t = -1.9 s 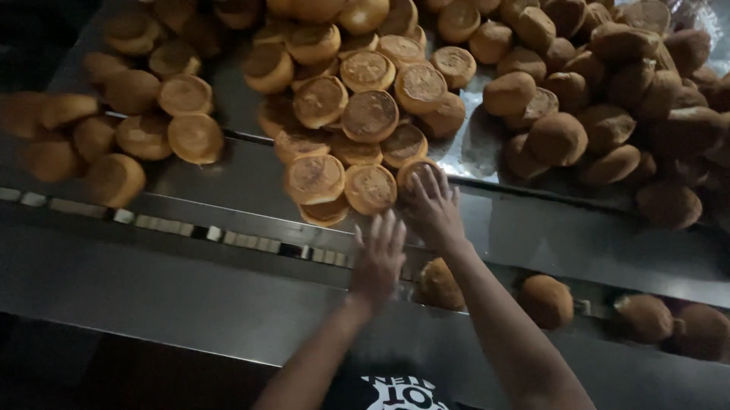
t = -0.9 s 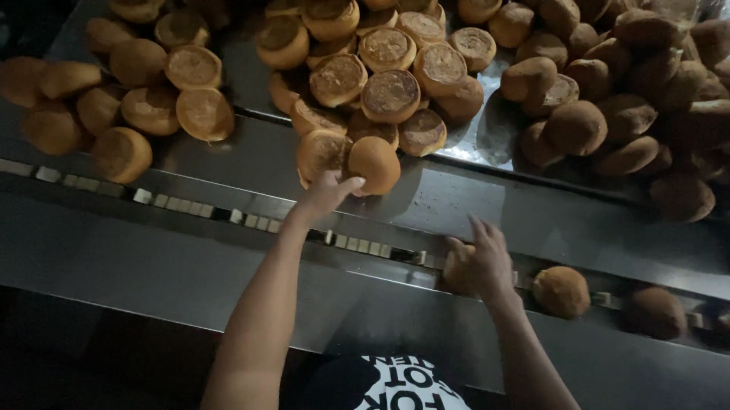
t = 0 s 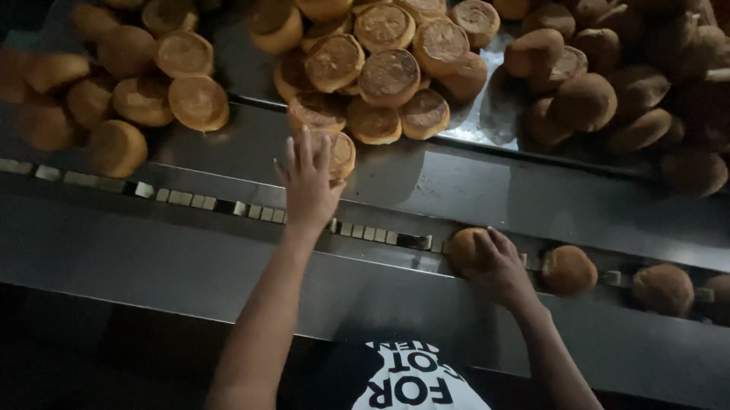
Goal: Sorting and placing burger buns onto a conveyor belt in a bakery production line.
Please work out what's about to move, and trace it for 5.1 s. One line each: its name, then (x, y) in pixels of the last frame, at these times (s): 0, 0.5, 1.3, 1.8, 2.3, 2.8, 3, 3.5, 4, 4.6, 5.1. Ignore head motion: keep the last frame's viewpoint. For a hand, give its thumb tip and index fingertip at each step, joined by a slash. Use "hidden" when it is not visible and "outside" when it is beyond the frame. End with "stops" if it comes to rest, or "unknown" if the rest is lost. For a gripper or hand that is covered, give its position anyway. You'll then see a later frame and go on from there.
golden burger bun: (470, 251) (628, 283) (628, 283) (628, 283) (628, 283) (628, 283) (628, 283) (628, 283) hidden hidden hidden
golden burger bun: (333, 156) (339, 114) (402, 227) (397, 241) (533, 244) (677, 271) stops
golden burger bun: (316, 112) (350, 136) (453, 240) (548, 259) (609, 265) (663, 284) (688, 288) (583, 258) (488, 255) (722, 294) (722, 294)
golden burger bun: (326, 180) (326, 180) (326, 180) (326, 180) (326, 180) (664, 280) (698, 274) outside outside hidden hidden
golden burger bun: (374, 120) (374, 120) (374, 120) (374, 120) (374, 120) (374, 120) (374, 120) (374, 120) (414, 146) (395, 197) (439, 246)
golden burger bun: (424, 114) (424, 114) (424, 114) (424, 114) (424, 114) (424, 114) (424, 114) (424, 114) (424, 114) (424, 161) (487, 218)
left hand: (342, 182)/(326, 138) (331, 108)/(329, 111) (400, 226)/(413, 202) (369, 228)/(372, 227) (481, 249)/(481, 242) (602, 295)/(607, 258) (648, 268)/(608, 268) (583, 273)/(583, 275) (436, 178)/(419, 138) (394, 205)/(390, 191) (439, 223)/(438, 203)
right hand: (463, 278)/(475, 231) (433, 232)/(454, 189) (458, 293)/(451, 211) (571, 288)/(582, 255) (618, 298)/(637, 259) (708, 271)/(702, 264) outside (626, 283)/(692, 243) (505, 274)/(516, 236) (400, 181)/(408, 145) (491, 195)/(478, 212)

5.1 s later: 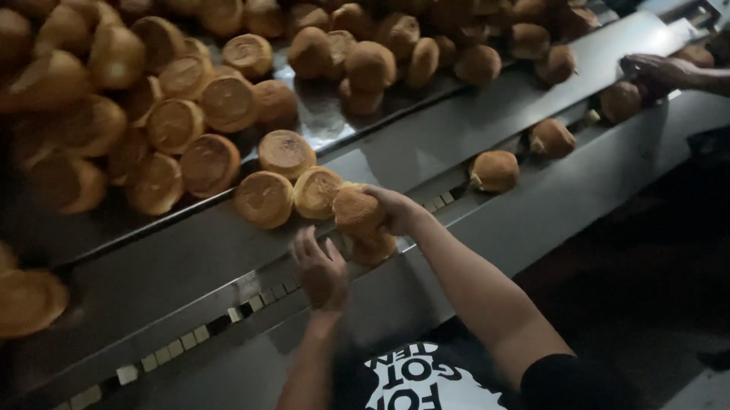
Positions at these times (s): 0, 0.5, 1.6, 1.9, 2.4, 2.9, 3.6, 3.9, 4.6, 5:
golden burger bun: (359, 208) (501, 181) hidden hidden hidden hidden hidden hidden hidden hidden
golden burger bun: (318, 192) (341, 164) (478, 182) (527, 148) (584, 107) (584, 107) (584, 107) (584, 107) hidden hidden
golden burger bun: (286, 154) (286, 154) (544, 174) (567, 166) (532, 195) (477, 179) (562, 106) (562, 106) (562, 106) hidden
golden burger bun: (265, 199) (265, 199) (499, 174) (511, 165) (412, 213) (404, 219) (525, 127) stops
brown burger bun: (477, 65) (477, 65) (477, 65) (477, 65) (477, 65) (477, 65) (483, 59) (508, 81) (471, 177) (468, 215)
brown burger bun: (423, 61) (423, 61) (423, 61) (423, 61) (423, 61) (423, 61) (448, 46) (452, 36) (417, 202) (425, 236)
left hand: (324, 241)/(310, 226) (348, 182)/(333, 153) (455, 184)/(446, 192) (487, 150)/(464, 153) (457, 195)/(417, 182) (408, 211)/(377, 218) (459, 80)/(462, 48) (449, 62)/(452, 50) (417, 227)/(383, 209) (278, 251)/(244, 239)
right hand: (349, 188)/(357, 204) (498, 156)/(524, 172) (593, 143)/(550, 126) (604, 141)/(554, 125) (539, 189)/(508, 174) (470, 182)/(469, 165) (478, 92)/(481, 53) (501, 116)/(500, 85) (478, 209)/(458, 176) (367, 237)/(345, 218)

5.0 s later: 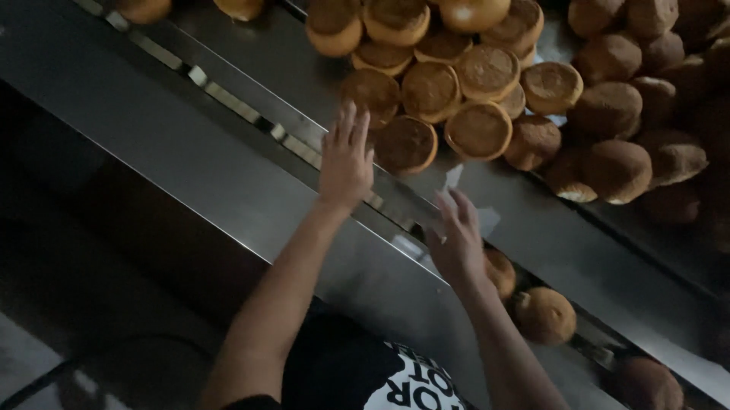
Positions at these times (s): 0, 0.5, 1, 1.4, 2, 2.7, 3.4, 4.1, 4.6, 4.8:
golden burger bun: (405, 145) (396, 139) (467, 200) (539, 309) (578, 335) (681, 379) (681, 379) (681, 379) hidden hidden
golden burger bun: (370, 97) (367, 95) (347, 73) (439, 216) outside outside outside outside outside hidden
brown burger bun: (532, 142) (532, 142) (532, 142) (532, 142) (532, 142) (558, 149) (613, 278) outside stops
brown burger bun: (617, 171) (617, 171) (617, 171) (617, 171) (617, 171) (658, 171) (666, 343) outside stops
brown burger bun: hidden hidden hidden (571, 173) (571, 173) (571, 173) (571, 173) (571, 173) (571, 200) (590, 285)
golden burger bun: (478, 130) (478, 130) (478, 130) (478, 130) (478, 130) (478, 130) (478, 130) (478, 130) (506, 148) (536, 158)
left hand: (371, 150)/(368, 112) (359, 139)/(366, 96) (341, 73)/(349, 89) (443, 206)/(430, 212) (515, 238)/(515, 224) (534, 178)/(553, 142) (543, 284)/(550, 251) (534, 255)/(534, 229) (493, 177)/(487, 124) (511, 176)/(493, 138)
right hand: (427, 228)/(437, 195) (388, 162)/(405, 126) (482, 196)/(486, 214) (570, 309)/(564, 296) (614, 344)/(603, 340) (600, 181)/(669, 170) (606, 358)/(624, 324) (569, 229)/(603, 210) (535, 213)/(561, 198) (540, 304)/(563, 268)

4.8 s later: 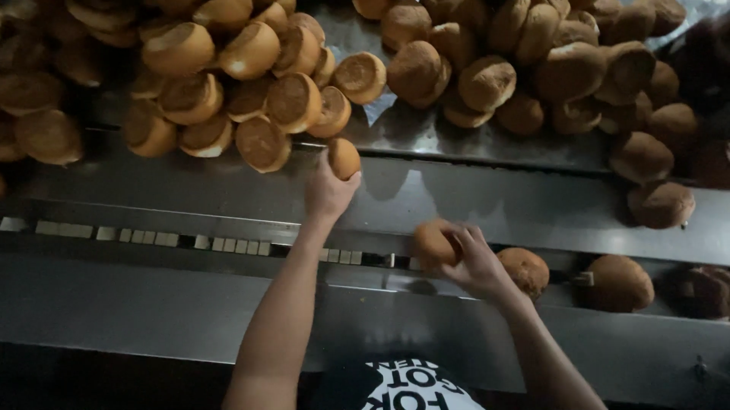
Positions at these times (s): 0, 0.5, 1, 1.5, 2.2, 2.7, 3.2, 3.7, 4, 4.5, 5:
brown burger bun: (436, 245) (509, 274) (651, 253) (651, 253) (651, 253) hidden hidden hidden hidden hidden hidden
golden burger bun: (342, 158) (431, 270) (571, 246) (571, 246) (571, 246) hidden hidden hidden hidden hidden hidden
brown burger bun: (660, 205) (660, 205) (671, 201) (574, 189) (548, 274) (548, 274) (548, 274) (548, 274) (548, 274) hidden hidden
golden burger bun: (330, 112) (330, 112) (330, 112) (339, 100) (385, 257) (426, 260) (478, 272) (543, 288) (543, 288) (543, 288) hidden
golden burger bun: (359, 77) (359, 77) (359, 77) (359, 77) (422, 223) (487, 244) (554, 268) (591, 262) (600, 249) (475, 267) (465, 328)
brown burger bun: (641, 157) (641, 157) (641, 157) (641, 157) (641, 157) (605, 143) (425, 238) (515, 333) stops
golden burger bun: (262, 143) (262, 143) (262, 143) (262, 143) (262, 143) (262, 143) (262, 143) (262, 143) (262, 143) (258, 146) (273, 163)
left hand: (359, 173)/(328, 149) (411, 259)/(392, 245) (423, 238)/(414, 228) (356, 136)/(344, 94) (382, 243)/(379, 230) (466, 261)/(478, 249) (507, 316)/(527, 297) (361, 291)/(363, 273) (364, 275)/(364, 255) (297, 183)/(258, 156) (287, 181)/(276, 169)
right hand: (438, 271)/(443, 228) (479, 298)/(496, 267) (639, 201)/(705, 191) (550, 210)/(568, 188) (492, 253)/(512, 218) (593, 154)/(617, 140) (449, 255)/(443, 220) (576, 241)/(633, 228) (592, 231)/(614, 209) (470, 252)/(479, 232) (434, 250)/(441, 216)

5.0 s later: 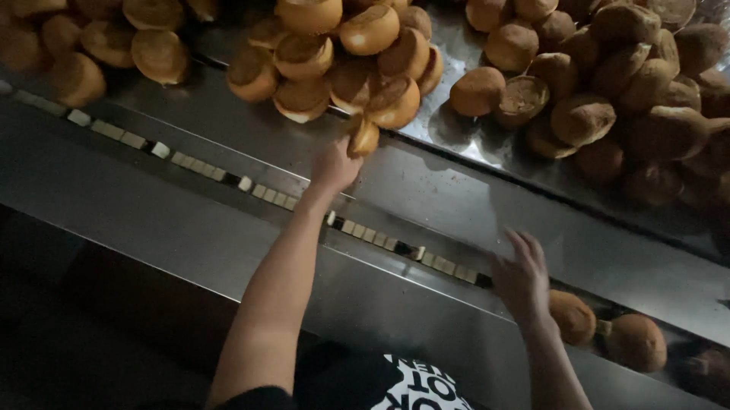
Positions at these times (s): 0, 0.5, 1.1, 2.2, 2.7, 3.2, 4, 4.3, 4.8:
golden burger bun: (363, 136) (324, 218) (582, 340) (582, 340) (582, 340) hidden hidden hidden hidden
golden burger bun: hidden (414, 197) (437, 199) (311, 238) (278, 222) (193, 175) (391, 221) stops
golden burger bun: hidden (403, 140) (458, 158) (340, 174) (294, 162) (395, 208) (188, 146) (231, 173) (443, 256)
golden burger bun: hidden (448, 164) (491, 200) (367, 229) (321, 215) (372, 237) (475, 271) (525, 292) (583, 302)
golden burger bun: hidden hidden (459, 239) (414, 276) (400, 265) (400, 265) (400, 265) (400, 265) hidden
left hand: (363, 157)/(355, 143) (316, 219)/(318, 223) (441, 200)/(408, 189) (317, 238)/(316, 210) (288, 225)/(291, 206) (229, 200)/(221, 166) (246, 183)/(220, 165) (260, 209)/(250, 191) (276, 177)/(266, 159)
right hand: (488, 260)/(505, 230) (418, 193)/(432, 172) (459, 221)/(461, 206) (419, 302)/(433, 262) (410, 272)/(419, 253) (423, 265)/(456, 240) (500, 283)/(511, 277) (513, 311)/(548, 298) (467, 180)/(483, 163)

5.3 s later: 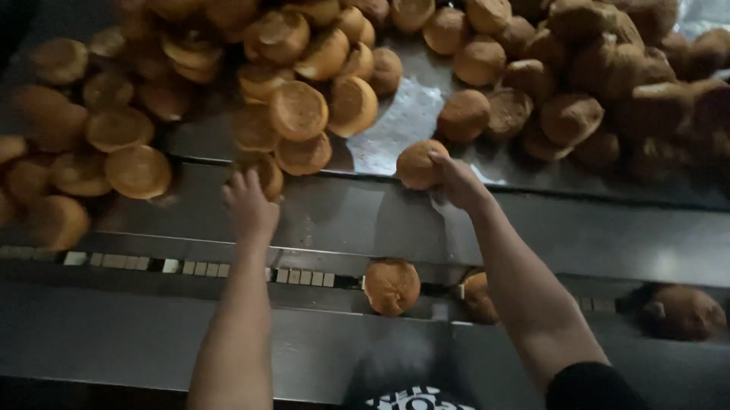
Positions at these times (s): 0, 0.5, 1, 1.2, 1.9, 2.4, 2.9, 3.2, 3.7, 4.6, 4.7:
golden burger bun: (422, 164) (666, 311) (708, 335) hidden hidden hidden hidden hidden hidden hidden hidden
golden burger bun: (258, 177) (289, 241) (442, 293) (477, 302) (454, 378) (454, 378) (454, 378) (454, 378) hidden hidden hidden
golden burger bun: hidden (383, 245) (383, 245) (383, 245) (305, 291) (334, 313) (180, 366) (180, 366) (180, 366) hidden hidden
golden burger bun: hidden (317, 220) (317, 220) (317, 220) (284, 219) (246, 305) (180, 373) stops
golden burger bun: hidden hidden (349, 177) (349, 177) (349, 177) (349, 177) (349, 177) (333, 187) (325, 287) (379, 295) hidden
golden burger bun: hidden hidden (294, 153) (294, 153) (294, 153) (294, 153) (294, 153) (292, 157) (263, 138) (219, 250) (222, 278)
left hand: (285, 201)/(253, 172) (267, 225)/(274, 227) (404, 275)/(399, 281) (368, 277)/(362, 267) (303, 218)/(303, 216) (277, 275)/(263, 267) (308, 286)/(305, 264) (272, 206)/(273, 165) (232, 143)/(233, 140) (164, 241)/(186, 240) (180, 264)/(201, 259)
right hand: (429, 150)/(427, 156) (680, 319)/(694, 326) (493, 288)/(501, 271) (434, 310)/(432, 290) (368, 224)/(371, 227) (415, 282)/(419, 287) (342, 264)/(347, 235) (304, 207)/(306, 184) (320, 274)/(343, 270) (253, 201)/(234, 181) (275, 183)/(256, 161)

